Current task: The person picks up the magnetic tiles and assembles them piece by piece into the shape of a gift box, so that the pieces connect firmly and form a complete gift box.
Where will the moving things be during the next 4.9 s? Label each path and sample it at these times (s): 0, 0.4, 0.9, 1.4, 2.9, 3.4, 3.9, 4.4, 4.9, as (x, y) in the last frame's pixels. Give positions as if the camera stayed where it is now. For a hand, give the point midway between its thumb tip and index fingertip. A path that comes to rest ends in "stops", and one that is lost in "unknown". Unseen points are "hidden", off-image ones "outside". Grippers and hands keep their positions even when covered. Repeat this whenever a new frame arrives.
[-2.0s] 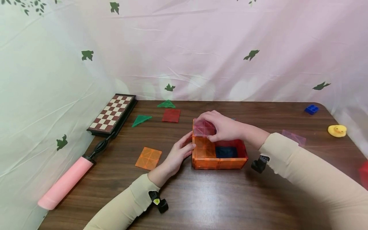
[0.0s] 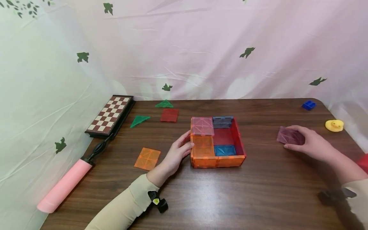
purple square magnetic tile: (290, 136) (286, 133) (246, 119) (225, 124) stops
orange square magnetic tile: (147, 158) (147, 158) (147, 158) (147, 158) (149, 160) (175, 146) (205, 146) stops
left hand: (195, 138) (195, 137) (195, 137) (195, 137) (155, 163) (184, 149) (214, 150) (215, 149) (192, 121)
right hand: (291, 138) (286, 135) (247, 123) (226, 128) (236, 120) stops

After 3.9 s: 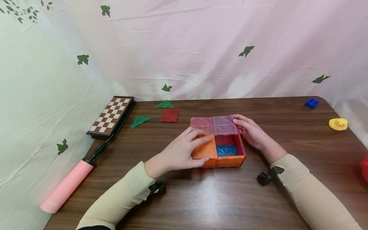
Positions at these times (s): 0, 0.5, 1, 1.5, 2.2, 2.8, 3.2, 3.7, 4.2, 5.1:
red square magnetic tile: (170, 116) (170, 116) (170, 116) (170, 116) (173, 122) (200, 114) (232, 139) (234, 144) (230, 145) (230, 145)
left hand: (213, 150) (214, 149) (191, 122) (175, 125) (176, 123) (206, 116) (237, 141) (237, 147) (201, 134) (194, 120)
right hand: (235, 120) (236, 119) (235, 120) (235, 119) (235, 119) (235, 119) (236, 119) (235, 119) (234, 119) (245, 135)

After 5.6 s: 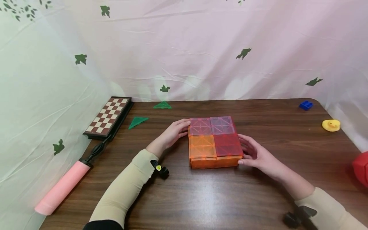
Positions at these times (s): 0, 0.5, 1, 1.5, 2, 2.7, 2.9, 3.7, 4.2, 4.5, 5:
purple square magnetic tile: (201, 127) (195, 133) (199, 147) (203, 150) stops
purple square magnetic tile: (223, 125) (211, 122) (202, 128) stops
orange square magnetic tile: (202, 146) (212, 149) (225, 151) (230, 150) stops
red square magnetic tile: (228, 145) (229, 136) (225, 130) stops
green triangular magnetic tile: (137, 121) (137, 121) (137, 121) (137, 121) (142, 121) (145, 125) (146, 125) (186, 124) (202, 135) stops
left hand: (194, 122) (185, 136) (187, 161) (186, 163) (146, 122) (145, 124) (145, 125) (185, 124) (203, 135) stops
right hand: (242, 148) (244, 140) (238, 128) (235, 123) stops

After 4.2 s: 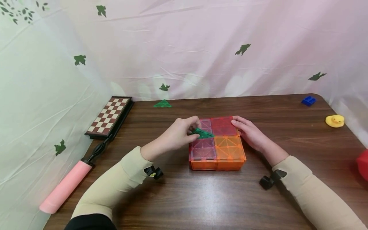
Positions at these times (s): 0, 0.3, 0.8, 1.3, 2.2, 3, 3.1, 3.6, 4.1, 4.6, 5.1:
green triangular magnetic tile: (163, 104) (163, 104) (163, 104) (167, 111) (174, 121) (173, 123) (174, 123) (182, 114) (220, 120) (227, 128) (229, 132)
left hand: (202, 133) (204, 134) (205, 134) (174, 105) (175, 128) (173, 122) (174, 121) (181, 112) (217, 119) (226, 127) (228, 131)

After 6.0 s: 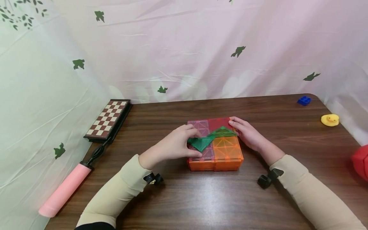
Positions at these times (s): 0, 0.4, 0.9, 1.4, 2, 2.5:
green triangular magnetic tile: (201, 143) (201, 142) (200, 138) (201, 134) stops
left hand: (204, 149) (205, 147) (203, 142) (202, 133) stops

